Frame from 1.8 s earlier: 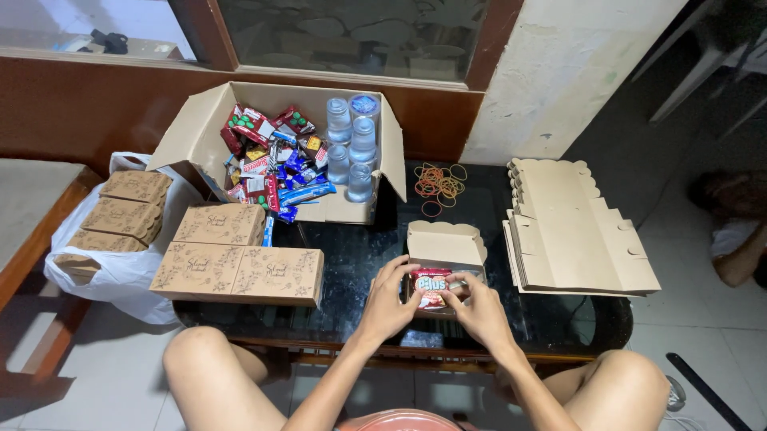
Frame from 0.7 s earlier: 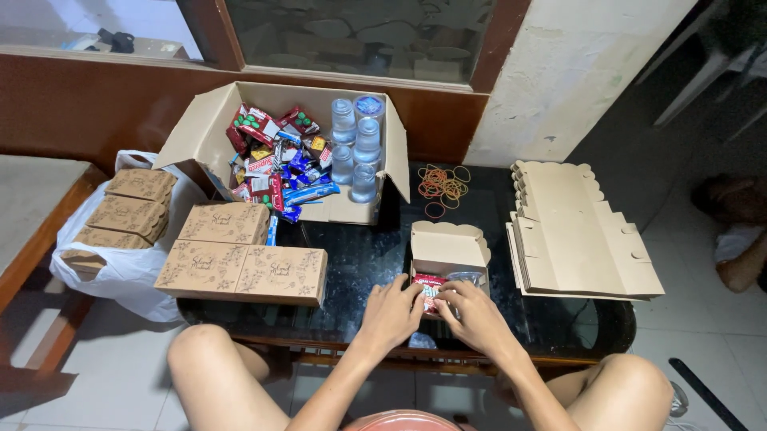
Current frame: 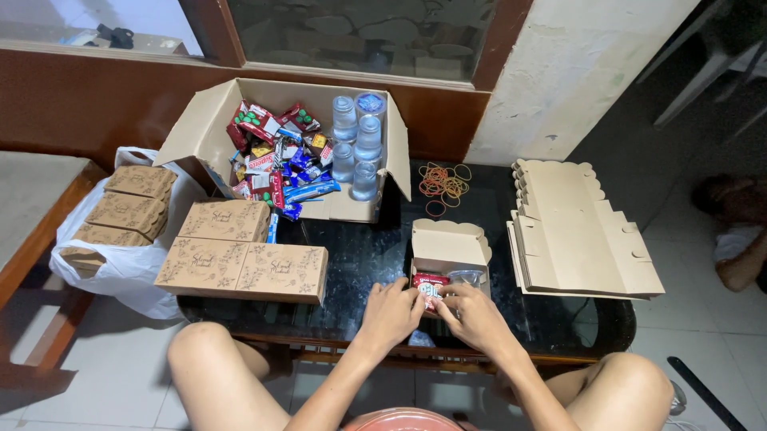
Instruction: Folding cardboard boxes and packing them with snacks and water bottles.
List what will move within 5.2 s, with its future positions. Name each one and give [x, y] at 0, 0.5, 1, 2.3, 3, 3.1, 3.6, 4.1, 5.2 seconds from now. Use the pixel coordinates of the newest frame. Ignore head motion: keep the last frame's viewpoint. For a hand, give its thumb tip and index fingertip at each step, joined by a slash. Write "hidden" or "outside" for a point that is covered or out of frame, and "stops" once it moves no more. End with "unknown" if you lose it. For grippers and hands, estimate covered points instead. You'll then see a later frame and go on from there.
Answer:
dark blue Goriorio cookie packet: hidden hidden hidden [322, 173] [444, 279] [441, 279] [427, 278] [433, 263] [438, 278]
left hand: [423, 296]/[418, 299] [419, 291]/[414, 283] [404, 289]/[413, 291] [373, 252]/[366, 250] [435, 284]/[438, 275] [435, 285]/[437, 281] [423, 269]/[423, 256] [413, 263]/[406, 259] [432, 293]/[427, 270]
right hand: [434, 303]/[440, 314] [435, 305]/[437, 302] [379, 238]/[372, 231] [328, 166]/[338, 174] [460, 263]/[455, 262] [453, 269]/[450, 265] [432, 296]/[424, 279] [454, 276]/[451, 260] [453, 295]/[455, 289]

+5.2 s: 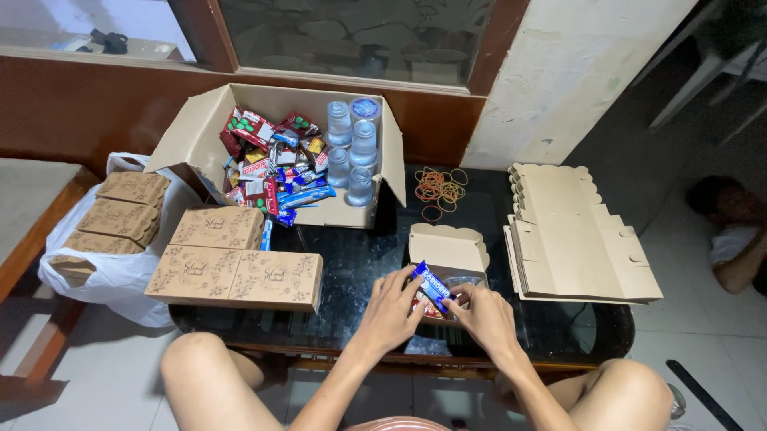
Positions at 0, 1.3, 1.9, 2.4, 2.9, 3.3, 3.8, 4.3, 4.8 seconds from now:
long light blue Fullo wafer packet: [266, 235] [266, 235] [266, 235] [266, 235] [266, 235] [266, 235] [295, 201] [371, 239] [434, 284]
left hand: [427, 303]/[422, 279] [423, 306]/[423, 290] [419, 304]/[416, 275] [416, 303]/[403, 275] [409, 301]/[404, 294] [403, 314]/[405, 297] [410, 319]/[409, 294] [376, 256]/[374, 251] [418, 281]/[422, 275]
right hand: [448, 305]/[450, 298] [446, 307]/[445, 294] [458, 295]/[451, 290] [449, 298]/[450, 301] [341, 231]/[339, 231] [260, 229]/[270, 230] [278, 205]/[284, 205] [379, 246]/[375, 240] [445, 289]/[439, 283]

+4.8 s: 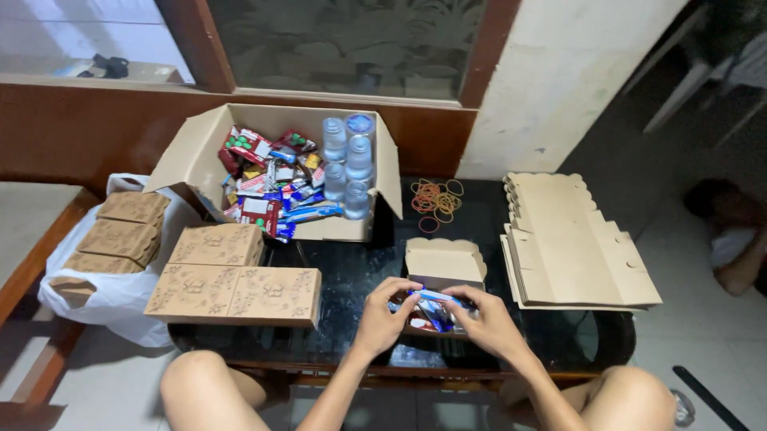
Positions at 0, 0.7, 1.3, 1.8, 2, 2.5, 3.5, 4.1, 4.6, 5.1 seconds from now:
long light blue Fullo wafer packet: [434, 297] [446, 295] [447, 288] [422, 299] [437, 297] [444, 295] [442, 321] [446, 329] stops
left hand: [418, 295]/[422, 288] [419, 291]/[419, 286] [434, 307]/[431, 304] [430, 298]/[431, 290] [416, 287]/[420, 289] [414, 292]/[417, 289] [418, 310]/[408, 288] [412, 292]/[407, 278] [416, 295]/[411, 273] [403, 288]/[409, 271]
right hand: [445, 302]/[439, 296] [460, 306]/[457, 291] [443, 301]/[435, 290] [436, 313]/[425, 303] [447, 307]/[446, 301] [480, 300]/[477, 288] [475, 317]/[483, 302] [481, 288]/[485, 279] [483, 290]/[480, 280] [489, 286]/[484, 266]

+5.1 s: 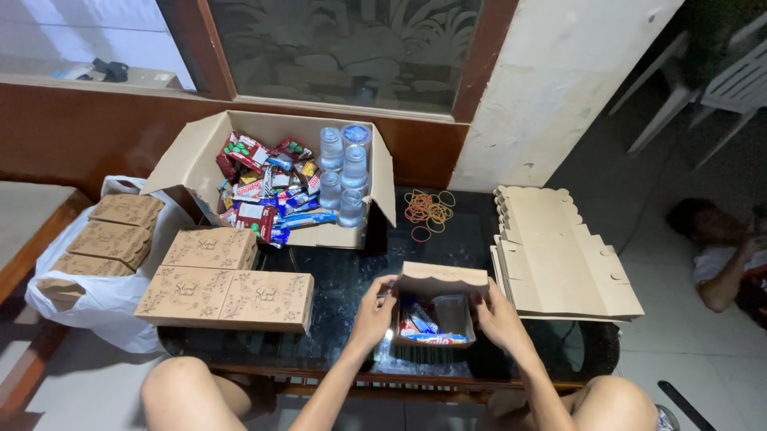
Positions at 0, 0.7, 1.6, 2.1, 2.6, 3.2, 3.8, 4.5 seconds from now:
left hand: [393, 294]/[400, 277] [405, 322]/[407, 291] [406, 344]/[404, 302] [425, 330]/[412, 300] [424, 325]/[426, 293] [431, 344]/[408, 284] [400, 320]/[395, 304] [423, 341]/[419, 322]
right hand: [477, 293]/[472, 274] [482, 324]/[463, 294] [455, 349]/[450, 294] [421, 352]/[439, 296] [432, 324]/[434, 292] [439, 345]/[471, 283] [477, 343]/[470, 336] [427, 254]/[425, 256]

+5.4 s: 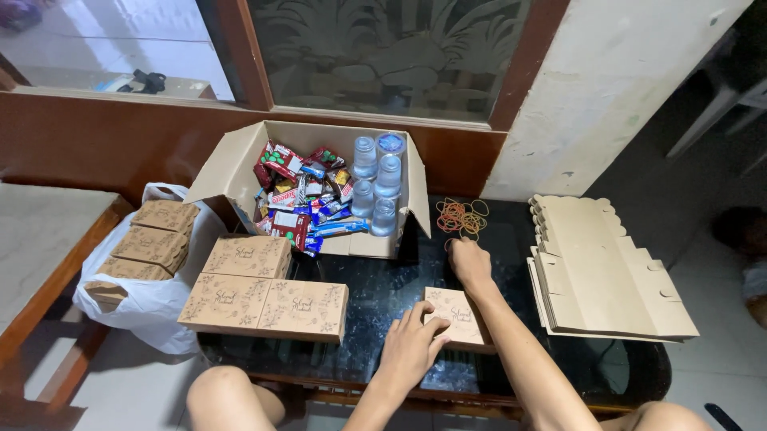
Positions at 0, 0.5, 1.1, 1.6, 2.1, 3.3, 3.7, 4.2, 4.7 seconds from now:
red rubber band: [453, 244] [452, 275] [481, 342] [485, 338] [500, 344] [477, 373] [484, 364] [464, 338] [466, 337]
left hand: [445, 338]/[443, 324] [465, 335]/[459, 346] [485, 353]/[479, 358] [485, 344]/[486, 344] [495, 360]/[480, 372] [411, 336]/[421, 330] [441, 340]/[461, 349] [438, 321]/[436, 316] [446, 317]/[442, 312]
right hand: [459, 255]/[455, 259] [461, 277]/[459, 284] [483, 336]/[480, 344] [483, 337]/[486, 340] [536, 307]/[505, 306] [485, 322]/[508, 296] [478, 331]/[495, 288] [472, 332]/[486, 312] [482, 317]/[481, 312]

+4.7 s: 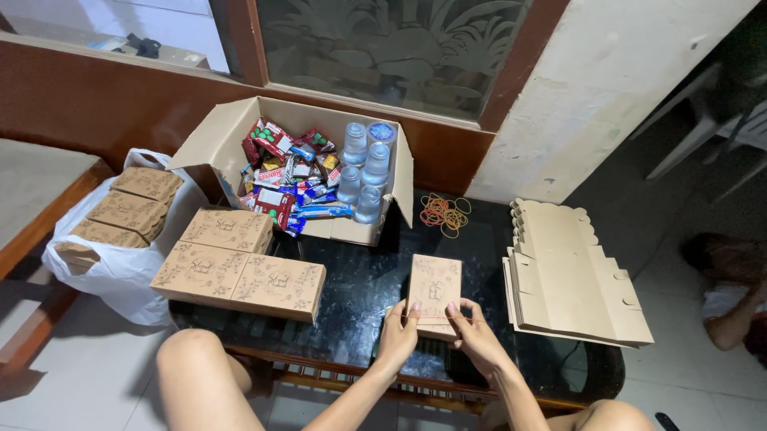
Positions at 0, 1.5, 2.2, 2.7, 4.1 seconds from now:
small patterned cardboard box: [434, 295] [423, 307] [423, 298] [445, 306] [426, 305]
red rubber band: [433, 324] [425, 313] [423, 301] [444, 312] [425, 302]
left hand: [416, 304]/[413, 300] [408, 295]/[408, 292] [410, 308]/[411, 290] [418, 309]/[421, 307] [411, 311]/[386, 286]
right hand: [450, 306]/[450, 302] [466, 300]/[460, 295] [438, 312]/[426, 300] [469, 296]/[470, 290] [441, 321]/[462, 296]

